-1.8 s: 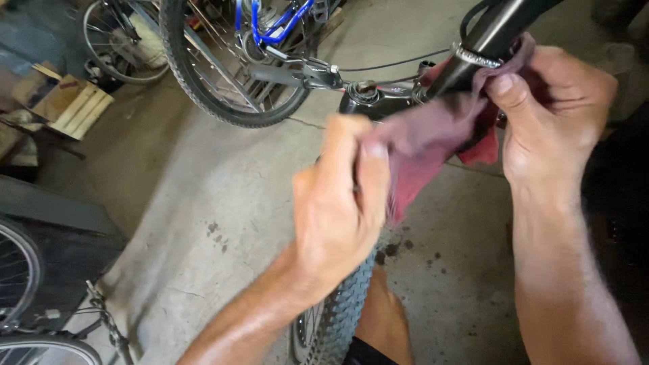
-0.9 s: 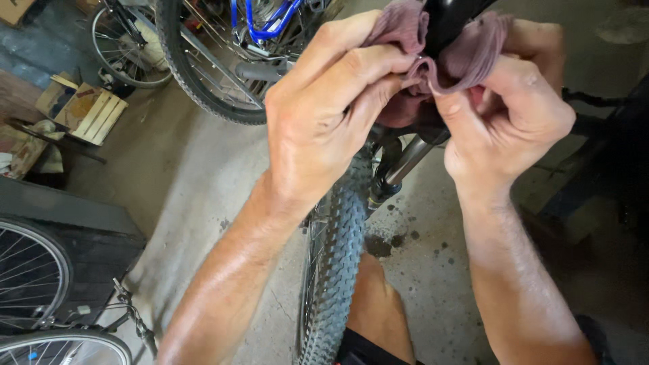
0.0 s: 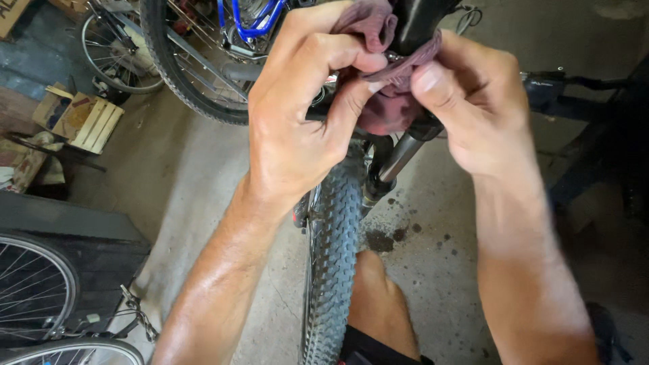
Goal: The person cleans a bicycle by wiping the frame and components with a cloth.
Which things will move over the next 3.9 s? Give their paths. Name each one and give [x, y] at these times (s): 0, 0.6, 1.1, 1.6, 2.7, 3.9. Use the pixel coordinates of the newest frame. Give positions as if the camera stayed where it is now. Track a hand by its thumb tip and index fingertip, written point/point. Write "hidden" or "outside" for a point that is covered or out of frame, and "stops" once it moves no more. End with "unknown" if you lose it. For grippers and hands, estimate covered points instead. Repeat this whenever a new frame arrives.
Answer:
reddish-pink cloth rag: [390, 71] [410, 75] [393, 89] [386, 87] [379, 90] [390, 105]
silver headset bearing ring: [396, 58] [418, 68] [401, 75] hidden hidden hidden
left hand: [374, 63]/[372, 62] [378, 78]/[377, 96] [386, 90]/[346, 68] [396, 81]/[349, 57] [364, 103]/[345, 60] [373, 111]/[366, 71]
right hand: [420, 72]/[393, 40] [430, 74]/[442, 61] [415, 73]/[437, 73] [405, 85]/[392, 55] [389, 106]/[398, 68] [404, 101]/[407, 84]

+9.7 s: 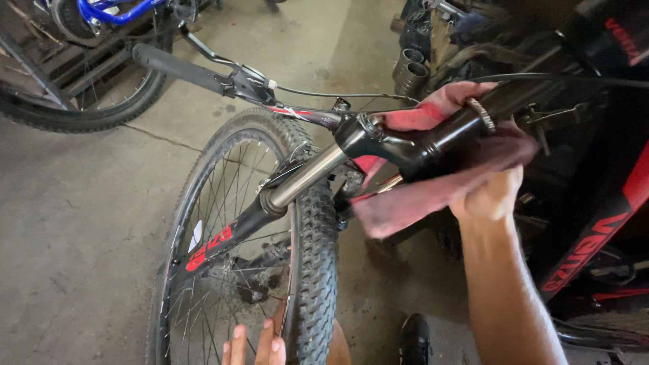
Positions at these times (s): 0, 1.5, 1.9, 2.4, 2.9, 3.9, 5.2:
reddish-pink cloth rag: [456, 167] [428, 176] [427, 177] [437, 170] [431, 153] [433, 175] [426, 173]
silver headset bearing ring: [482, 115] [438, 134] [438, 134] [457, 117] [452, 123] [441, 136] [439, 141]
left hand: [289, 344]/[275, 338] outside/[277, 335] stops
right hand: [502, 137]/[478, 92] [454, 151]/[438, 126] [449, 152]/[447, 142] [481, 135]/[458, 163] [462, 116]/[485, 130] [463, 128]/[433, 122] [449, 156]/[440, 124]

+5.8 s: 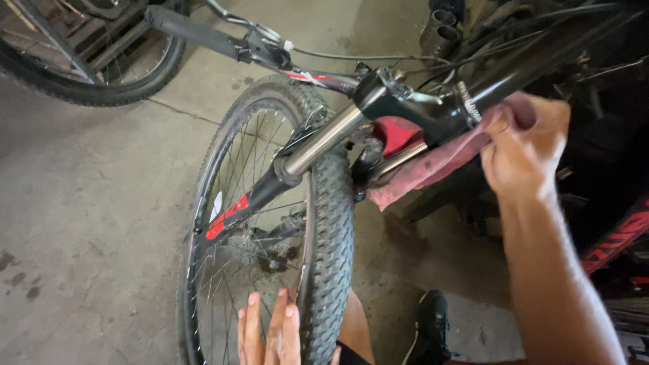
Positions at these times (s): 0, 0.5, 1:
reddish-pink cloth rag: [456, 147] [519, 106] [492, 110]
left hand: [336, 348]/[289, 308] [289, 324]/[284, 304] [288, 330]/[281, 303]
right hand: [476, 107]/[483, 122] [622, 46]/[595, 16] [583, 64]/[523, 27]

